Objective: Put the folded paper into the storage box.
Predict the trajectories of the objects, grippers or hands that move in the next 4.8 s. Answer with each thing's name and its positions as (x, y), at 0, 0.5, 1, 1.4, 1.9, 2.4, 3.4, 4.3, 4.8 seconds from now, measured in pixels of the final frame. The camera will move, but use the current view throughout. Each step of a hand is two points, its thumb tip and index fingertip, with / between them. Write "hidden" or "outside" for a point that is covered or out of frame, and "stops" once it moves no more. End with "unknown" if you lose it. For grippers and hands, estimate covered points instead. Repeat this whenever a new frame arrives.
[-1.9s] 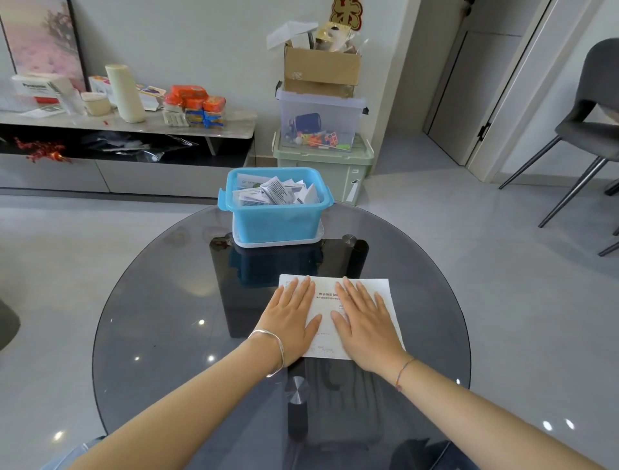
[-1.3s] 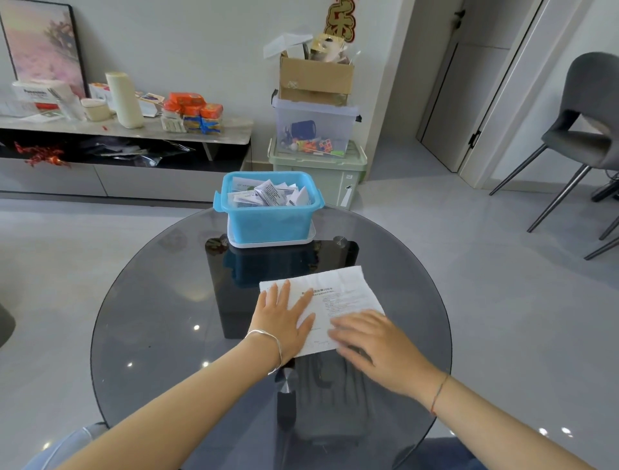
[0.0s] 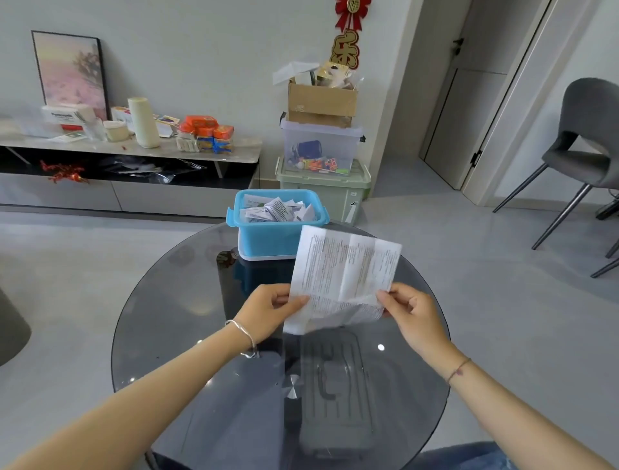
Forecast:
white printed paper leaflet: (341, 278) (331, 329) (334, 330) (340, 310) (337, 316) (337, 315) (336, 317) (339, 331) (337, 314)
left hand: (307, 299)/(313, 293) (306, 307)/(305, 309) (287, 350)/(321, 331) (308, 319)/(299, 327) (309, 317)/(298, 316) (345, 367)/(344, 326) (313, 348)/(312, 319) (327, 352)/(344, 324) (313, 324)/(310, 325)
right hand: (378, 294)/(371, 292) (371, 336)/(355, 314) (368, 353)/(350, 342) (368, 324)/(383, 345) (368, 326)/(378, 336) (363, 327)/(362, 312) (340, 335)/(326, 316) (381, 333)/(358, 319) (359, 326)/(352, 326)

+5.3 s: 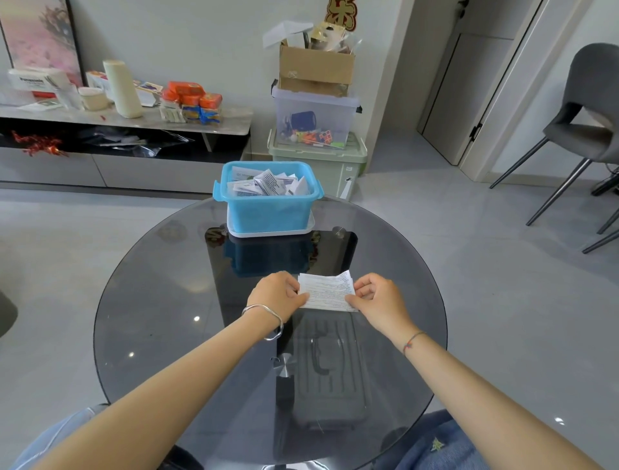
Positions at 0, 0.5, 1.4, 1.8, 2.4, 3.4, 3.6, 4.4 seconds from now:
white printed paper leaflet: (326, 292) (321, 292) (323, 290) (326, 275) (337, 274) (326, 313) stops
left hand: (306, 291)/(298, 287) (322, 318)/(327, 286) (312, 309)/(306, 270) (310, 279)/(291, 248) (322, 293)/(308, 226) (312, 315)/(302, 320) (313, 315)/(302, 323) (307, 337)/(322, 329)
right hand: (345, 296)/(352, 291) (335, 300)/(330, 281) (353, 316)/(346, 308) (341, 289)/(348, 250) (348, 285)/(358, 247) (338, 317)/(342, 322) (336, 316)/(346, 321) (337, 325)/(327, 327)

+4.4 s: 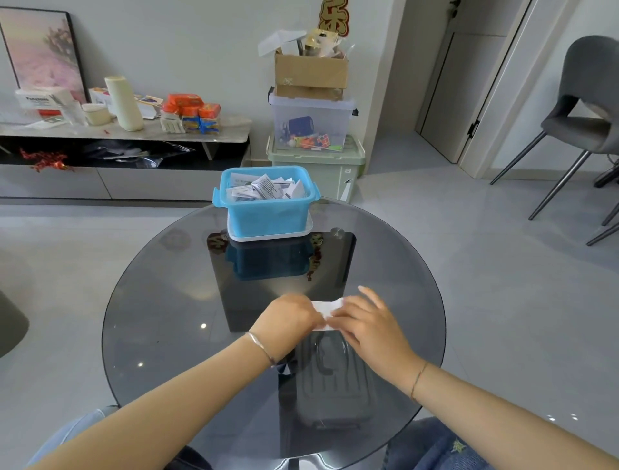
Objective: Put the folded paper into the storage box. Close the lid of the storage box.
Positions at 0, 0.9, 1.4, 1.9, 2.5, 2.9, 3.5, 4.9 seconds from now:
white printed paper leaflet: (327, 314) (334, 308) (274, 219) (265, 183) (252, 158) (256, 247) stops
blue plastic storage box: (267, 204) (267, 204) (267, 204) (262, 200) (252, 175) (248, 246) (222, 242) (222, 242)
white box lid with blue handle: (270, 237) (270, 237) (270, 237) (270, 237) (270, 237) (270, 237) (268, 207) (280, 202)
left hand: (308, 335)/(322, 326) (318, 309)/(322, 305) (263, 202)/(265, 200) (231, 188)/(214, 195) (217, 172)/(214, 157) (220, 239)/(218, 221) (217, 199)/(229, 214) (230, 215)/(215, 184)
right hand: (337, 322)/(327, 324) (346, 325)/(339, 306) (297, 216)/(296, 210) (280, 192)/(280, 184) (274, 163)/(288, 138) (274, 255)/(287, 209) (297, 194)/(296, 198) (303, 226)/(325, 192)

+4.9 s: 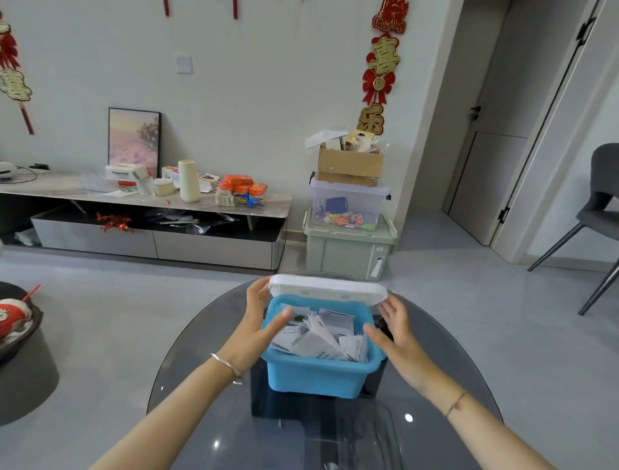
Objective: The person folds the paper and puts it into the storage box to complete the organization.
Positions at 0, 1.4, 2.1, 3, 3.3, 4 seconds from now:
blue plastic storage box: (318, 348) (318, 348) (318, 348) (318, 348) (320, 373) (319, 360)
white box lid with blue handle: (328, 290) (321, 333) (322, 333) (320, 330) (319, 329) (327, 320)
left hand: (296, 313)/(278, 276) (301, 368)/(280, 332) (333, 323)/(334, 300) (323, 308)/(329, 290) (288, 322)/(259, 315) (300, 315)/(281, 300)
right hand: (360, 328)/(376, 289) (341, 372)/(349, 324) (362, 337)/(380, 312) (332, 328)/(335, 304) (330, 331)/(329, 309) (337, 325)/(338, 302)

